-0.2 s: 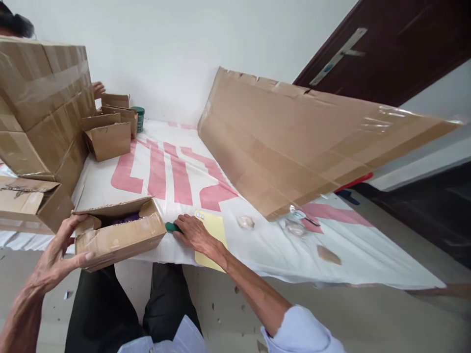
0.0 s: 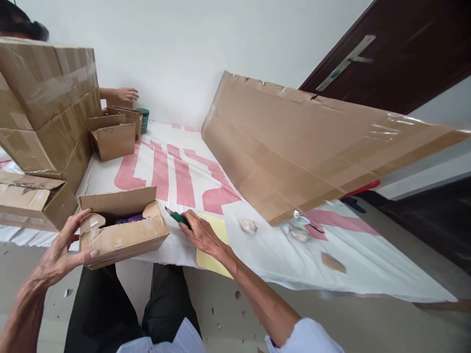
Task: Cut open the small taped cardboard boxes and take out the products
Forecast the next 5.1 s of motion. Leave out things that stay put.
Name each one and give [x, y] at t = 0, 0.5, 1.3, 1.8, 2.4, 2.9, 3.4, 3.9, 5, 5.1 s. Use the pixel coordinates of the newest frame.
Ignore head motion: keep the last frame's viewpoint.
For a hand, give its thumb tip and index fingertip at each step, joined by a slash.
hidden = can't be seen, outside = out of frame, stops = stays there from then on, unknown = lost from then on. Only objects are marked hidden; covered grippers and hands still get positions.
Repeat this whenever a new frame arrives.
small cardboard box: [122, 228] [124, 228] [128, 233] [129, 236] [132, 243] [136, 249] [138, 244] [132, 231] stops
green utility knife: [178, 218] [166, 214] [157, 223] [189, 201] [177, 223] stops
purple tissue pack: [131, 219] [131, 219] [131, 219] [131, 219] [131, 219] [131, 219] [137, 238] [146, 203] [128, 152] [127, 158]
left hand: [96, 244]/[91, 212] [100, 250]/[93, 209] [104, 258]/[101, 222] [105, 261]/[106, 232] [106, 275]/[113, 250] [120, 277]/[127, 249] [121, 270]/[123, 241] [89, 242]/[111, 225] [94, 132]/[114, 147] [101, 138]/[116, 156]
right hand: [180, 222]/[179, 223] [171, 216]/[166, 220] [162, 221]/[157, 228] [190, 200]/[184, 200] [167, 216]/[163, 220] [146, 241]/[147, 234] [146, 228]/[151, 236] [158, 178]/[158, 191] [155, 151]/[141, 142] [150, 147]/[138, 153]

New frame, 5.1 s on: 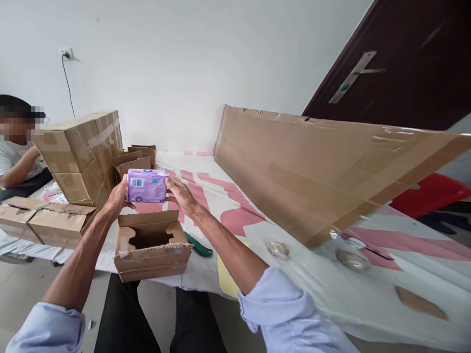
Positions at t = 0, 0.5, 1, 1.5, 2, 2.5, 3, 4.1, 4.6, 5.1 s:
small cardboard box: [152, 249] [152, 249] [152, 249] [152, 249] [152, 249] [152, 249] [140, 207] [135, 189] [139, 179] [137, 176]
purple tissue pack: [147, 186] [148, 199] [152, 174] [139, 198] [138, 187] [141, 176] [141, 176] hidden hidden hidden
left hand: [128, 173]/[139, 185] [135, 185]/[143, 200] unknown
right hand: [164, 177]/[156, 182] [159, 185]/[156, 198] [158, 185]/[164, 161] [192, 246]/[193, 241] [196, 247]/[196, 245] [195, 245]/[193, 243] [194, 243]/[192, 241] unknown

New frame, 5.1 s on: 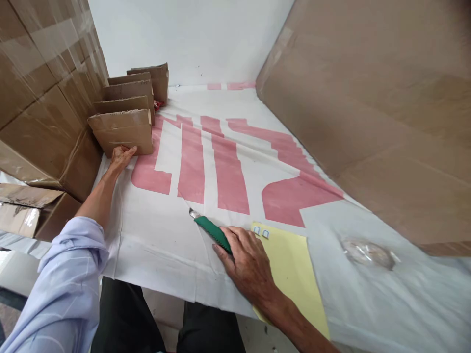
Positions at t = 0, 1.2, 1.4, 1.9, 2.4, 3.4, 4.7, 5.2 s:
small cardboard box: [35, 213] [50, 220] [64, 231] [138, 250] [135, 246] [167, 244] [148, 277] [155, 271]
left hand: [136, 147]/[133, 152] [43, 234]/[64, 193] [75, 243]/[88, 202] [131, 279]/[122, 205] [94, 294]/[98, 215] [142, 328]/[107, 244] [174, 304]/[135, 259] [179, 305]/[131, 245]
right hand: [217, 244]/[218, 230] [214, 242]/[212, 231] [213, 241]/[212, 232] [213, 240]/[212, 231] [214, 242]/[212, 231] [216, 242]/[215, 235] [127, 282]/[130, 280] [99, 295]/[116, 308]

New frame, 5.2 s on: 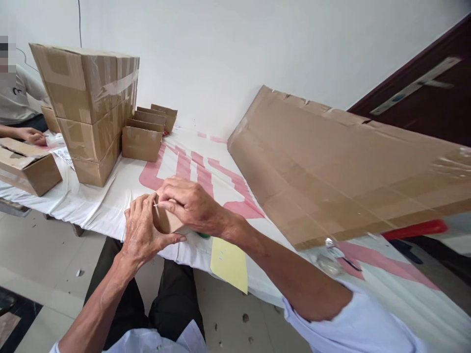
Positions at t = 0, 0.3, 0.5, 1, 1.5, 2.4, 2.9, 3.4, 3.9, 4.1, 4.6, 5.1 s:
green utility knife: [204, 234] [204, 234] [204, 234] [204, 234] [204, 234] [198, 216] [211, 200] [215, 191] [202, 213] [213, 197] [196, 211] [196, 211]
small cardboard box: [169, 218] [165, 211] [156, 210] [150, 209] [149, 210] [149, 217] [153, 215] [155, 220] [155, 227] stops
small white sticker: [156, 204] [245, 198] [257, 225] [235, 222] [233, 225] hidden hidden hidden hidden hidden hidden hidden
left hand: [181, 236]/[160, 198] [150, 227]/[137, 192] [140, 230]/[130, 193] [137, 228]/[127, 194] [133, 227]/[125, 198] [127, 226]/[124, 191] [131, 235]/[127, 190] [135, 237]/[136, 224] [136, 243]/[130, 202] [135, 241]/[129, 198] stops
right hand: [161, 199]/[164, 210] [249, 198]/[249, 208] [259, 224]/[258, 232] [237, 222]/[236, 228] [234, 225]/[231, 230] [198, 226]/[200, 224] [216, 205]/[211, 209] [225, 198]/[221, 203] [206, 217]/[204, 222] [218, 203]/[214, 204] [197, 205]/[194, 205] [155, 230]/[154, 220]

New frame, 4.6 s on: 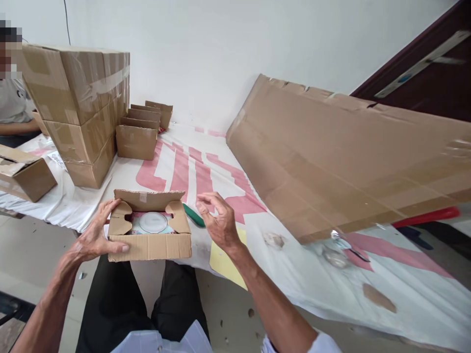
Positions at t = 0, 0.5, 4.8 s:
crumpled ball of clear tape: [274, 239] [274, 239] [276, 230]
right hand: [192, 204]/[190, 205] [152, 232]/[151, 221] [269, 230]/[274, 220]

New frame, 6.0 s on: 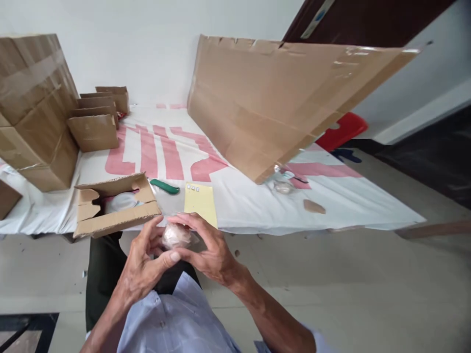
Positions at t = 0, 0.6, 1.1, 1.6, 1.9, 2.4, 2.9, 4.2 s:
crumpled ball of clear tape: [177, 236] [148, 285] [138, 315] [125, 301] [125, 320] [125, 312] [122, 305] [126, 310]
left hand: [181, 251]/[169, 218] [152, 304]/[147, 268] [161, 331]/[161, 286] [106, 293]/[137, 260] [131, 308]/[143, 314] [151, 332]/[149, 290] [94, 319]/[127, 247] [94, 295]/[143, 300]
right hand: [171, 251]/[170, 218] [158, 293]/[141, 258] [141, 311]/[127, 294] [128, 315]/[122, 285] [124, 320]/[120, 295] [125, 311]/[131, 299] [134, 303]/[127, 295] [133, 318]/[126, 286]

